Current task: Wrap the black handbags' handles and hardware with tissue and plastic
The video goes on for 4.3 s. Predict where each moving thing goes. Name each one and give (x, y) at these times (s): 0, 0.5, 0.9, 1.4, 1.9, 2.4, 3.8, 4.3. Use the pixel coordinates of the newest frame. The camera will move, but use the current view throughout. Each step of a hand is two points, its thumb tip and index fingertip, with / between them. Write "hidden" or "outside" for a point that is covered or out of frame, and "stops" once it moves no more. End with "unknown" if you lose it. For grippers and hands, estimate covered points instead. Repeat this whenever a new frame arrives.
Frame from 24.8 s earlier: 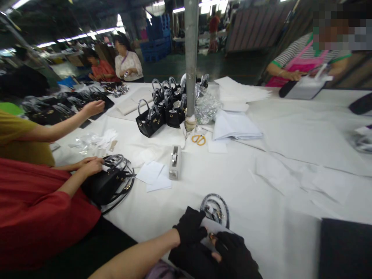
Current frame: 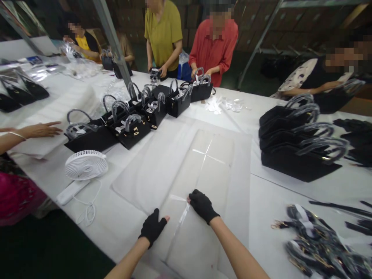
white plastic tie string: (188, 200) (189, 199) (189, 194) (195, 178) (197, 182) (198, 179) stops
right hand: (191, 198)/(189, 198) (193, 199)/(191, 197) (192, 191)/(191, 193) (197, 176)/(196, 179) (201, 178)/(201, 183) (202, 176)/(201, 180) (201, 178)/(198, 178) (194, 177)/(195, 180)

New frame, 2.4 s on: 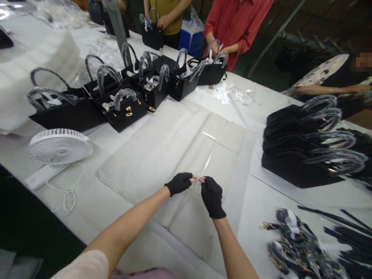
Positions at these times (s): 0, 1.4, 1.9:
left hand: (194, 180)/(198, 180) (196, 178)/(194, 180) (197, 172)/(195, 175)
right hand: (204, 179)/(201, 182) (201, 179)/(198, 177) (194, 177)/(193, 179)

